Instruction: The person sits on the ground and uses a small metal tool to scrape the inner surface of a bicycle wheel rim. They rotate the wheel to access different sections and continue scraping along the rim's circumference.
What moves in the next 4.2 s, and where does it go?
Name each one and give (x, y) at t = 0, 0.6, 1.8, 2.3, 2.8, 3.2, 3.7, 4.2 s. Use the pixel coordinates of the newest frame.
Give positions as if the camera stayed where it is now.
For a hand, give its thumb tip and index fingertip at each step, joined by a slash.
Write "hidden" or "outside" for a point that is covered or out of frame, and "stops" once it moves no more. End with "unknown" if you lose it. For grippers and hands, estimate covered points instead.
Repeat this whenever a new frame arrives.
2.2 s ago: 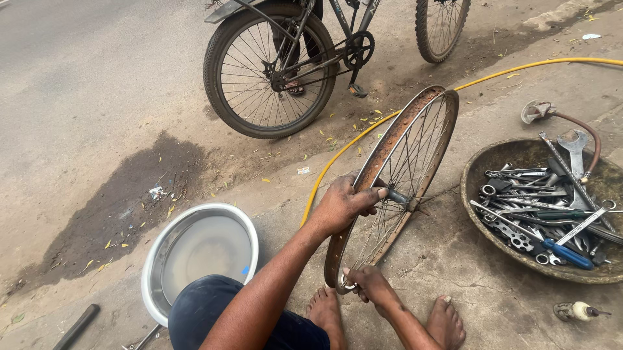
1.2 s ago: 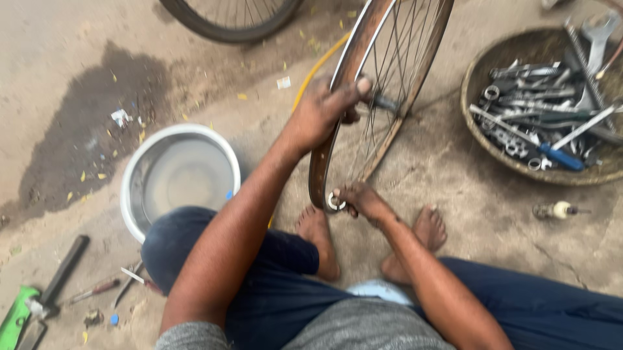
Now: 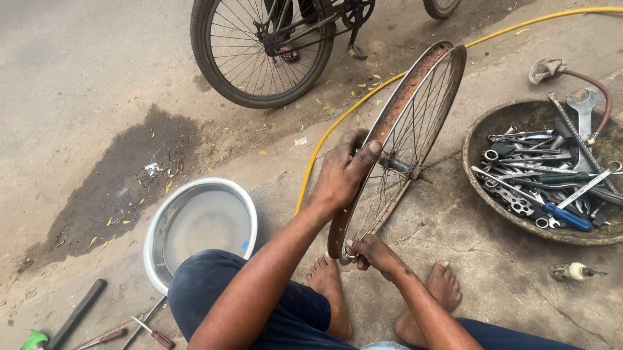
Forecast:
rusty spoked bicycle wheel rim: (396, 158) (431, 154) (378, 145) (382, 145) (378, 142) (395, 132) (387, 134) (390, 138)
small round metal spoke wrench: (350, 252) (363, 247) (346, 228) (340, 223) (327, 230) (351, 225) stops
left hand: (373, 144)/(359, 130) (408, 179)/(386, 120) (359, 145)/(345, 104) (367, 146)/(354, 107) (351, 155)/(337, 108) (368, 147)/(356, 95) (368, 148)/(354, 93) (373, 144)/(350, 99)
right hand: (347, 238)/(351, 253) (359, 235)/(360, 245) (348, 224)/(346, 231) (341, 220)/(336, 217) (329, 227)/(326, 218) (352, 220)/(348, 215) (347, 220)/(344, 215) (352, 223)/(344, 216)

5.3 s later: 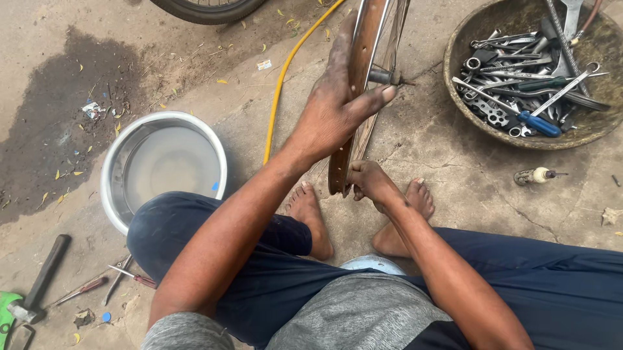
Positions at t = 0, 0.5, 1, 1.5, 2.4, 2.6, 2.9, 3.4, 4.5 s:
rusty spoked bicycle wheel rim: (372, 74) (391, 76) (373, 77) (391, 83) (361, 79) (377, 83) (373, 82) (386, 77) (376, 84)
left hand: (388, 97)/(345, 22) (392, 112)/(363, 39) (381, 109)/(348, 58) (339, 170)/(342, 165) (317, 177)/(329, 182) (328, 186)/(337, 188) (329, 187)/(337, 190) (265, 132)/(271, 87) (338, 192)/(343, 196)
right hand: (341, 175)/(342, 184) (334, 185)/(337, 191) (340, 179)/(341, 187) (352, 168)/(352, 182) (332, 169)/(335, 182) (334, 170)/(339, 184) (335, 175)/(336, 185) (337, 165)/(343, 179) (338, 180)/(339, 188)

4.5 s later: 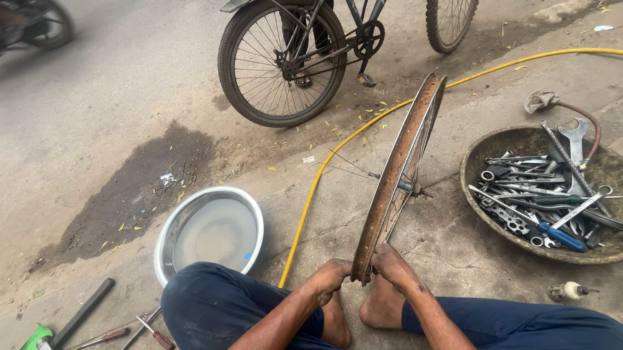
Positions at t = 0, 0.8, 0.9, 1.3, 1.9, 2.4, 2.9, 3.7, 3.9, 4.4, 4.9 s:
rusty spoked bicycle wheel rim: (399, 182) (371, 176) (367, 174) (373, 176) (364, 178) (369, 181) (382, 184) (368, 188) (370, 193) (363, 190) (356, 192)
small round metal spoke wrench: hidden (353, 257) (349, 257) (353, 260) (351, 270) (351, 271) (353, 274) (355, 279) (354, 282) (352, 292) (347, 288)
left hand: (360, 271)/(364, 277) (349, 264)/(356, 264) (347, 259)/(354, 262) (349, 263)/(353, 274) (342, 263)/(351, 263) (353, 269)/(356, 272) (365, 217)/(340, 178) (363, 217)/(339, 173) (368, 221)/(344, 176) (357, 212)/(332, 170) (349, 215)/(325, 177)
right hand: (361, 260)/(361, 268) (362, 252)/(356, 244) (358, 256)/(351, 248) (358, 259)/(350, 252) (343, 260)/(345, 256) (353, 267)/(349, 257) (351, 265)/(355, 261) (350, 276)/(355, 274) (354, 274)/(356, 280) (351, 277)/(346, 281) (343, 282)/(347, 289)

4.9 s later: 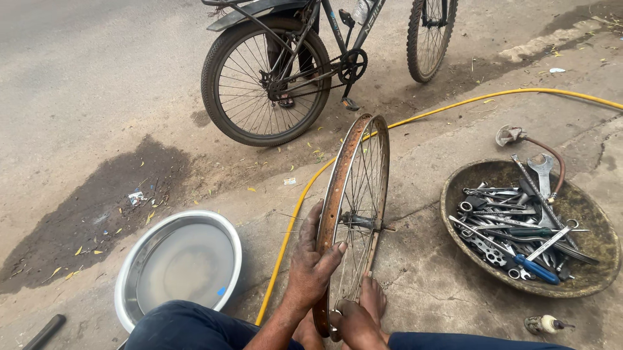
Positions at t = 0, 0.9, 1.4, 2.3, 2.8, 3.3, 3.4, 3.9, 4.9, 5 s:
small round metal spoke wrench: (336, 319) (332, 316) (330, 312) (316, 303) (318, 307) (319, 310) (320, 312) (322, 315) (325, 322) (325, 325)
left hand: (345, 246)/(319, 205) (339, 233)/(312, 192) (327, 235)/(304, 197) (319, 238)/(306, 204) (322, 240)/(308, 203) (315, 240)/(298, 205) (315, 241)/(299, 205) (325, 247)/(314, 214) (320, 243)/(312, 218) (321, 243)/(313, 218)
right hand: (332, 312)/(335, 320) (346, 313)/(331, 287) (323, 316)/(328, 301) (306, 304)/(315, 298) (317, 304)/(316, 290) (319, 306)/(323, 292) (323, 305)/(329, 289) (319, 309)/(321, 286) (331, 323)/(317, 301) (329, 322)/(317, 302)

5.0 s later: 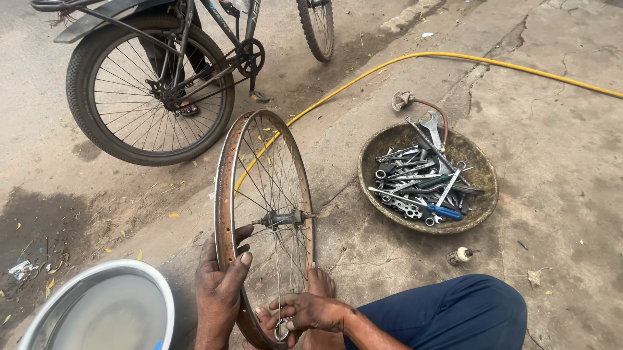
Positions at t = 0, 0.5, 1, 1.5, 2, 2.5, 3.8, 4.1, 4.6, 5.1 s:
rusty spoked bicycle wheel rim: (267, 222) (272, 222) (276, 217) (269, 216) (269, 217) (277, 227) (274, 228) (271, 226) (277, 231) (276, 233)
small round metal spoke wrench: (282, 330) (277, 328) (279, 326) (278, 325) (278, 324) (291, 336) (296, 327) (296, 322) (300, 329) (294, 331)
left hand: (248, 253)/(235, 230) (259, 254)/(247, 230) (254, 250)/(242, 226) (247, 250)/(232, 224) (252, 249)/(242, 228) (270, 248)/(258, 231) (267, 246)/(255, 230) (265, 242)/(255, 228) (269, 250)/(261, 240) (265, 248)/(256, 237)
right hand: (285, 325)/(270, 310) (269, 322)/(278, 308) (275, 318)/(278, 310) (282, 317)/(267, 302) (277, 318)/(267, 304) (288, 320)/(279, 305) (291, 317)/(297, 315) (285, 309)/(290, 310) (287, 320)/(290, 309) (294, 328)/(303, 325)

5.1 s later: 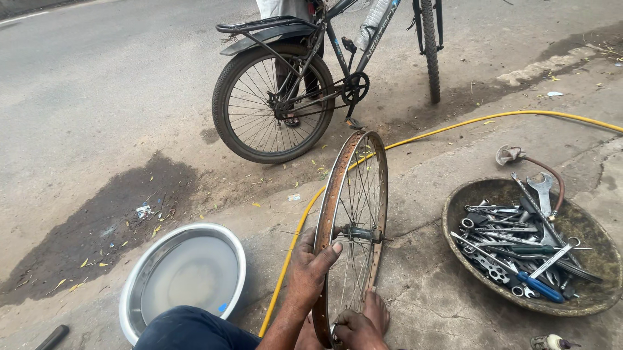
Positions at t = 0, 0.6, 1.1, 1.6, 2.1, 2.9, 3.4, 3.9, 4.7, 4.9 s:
small round metal spoke wrench: (337, 335) (339, 329) (337, 329) (340, 328) (344, 335) (340, 327) (340, 329) (347, 332) (358, 337) (359, 330)
left hand: (339, 246)/(330, 234) (348, 246)/(338, 234) (343, 243)/(336, 231) (348, 244)/(341, 234) (348, 242)/(337, 234) (344, 241)/(337, 231) (351, 241)/(342, 233) (354, 245)/(343, 227) (364, 232)/(351, 209) (363, 224)/(337, 190)
right hand: (338, 333)/(345, 334) (336, 318)/(332, 311) (344, 321)/(331, 323) (341, 318)/(337, 308) (335, 318)/(336, 324) (340, 321)/(340, 327) (337, 319)/(335, 308) (337, 337)/(353, 304) (340, 314)/(338, 314) (339, 304)/(337, 307)

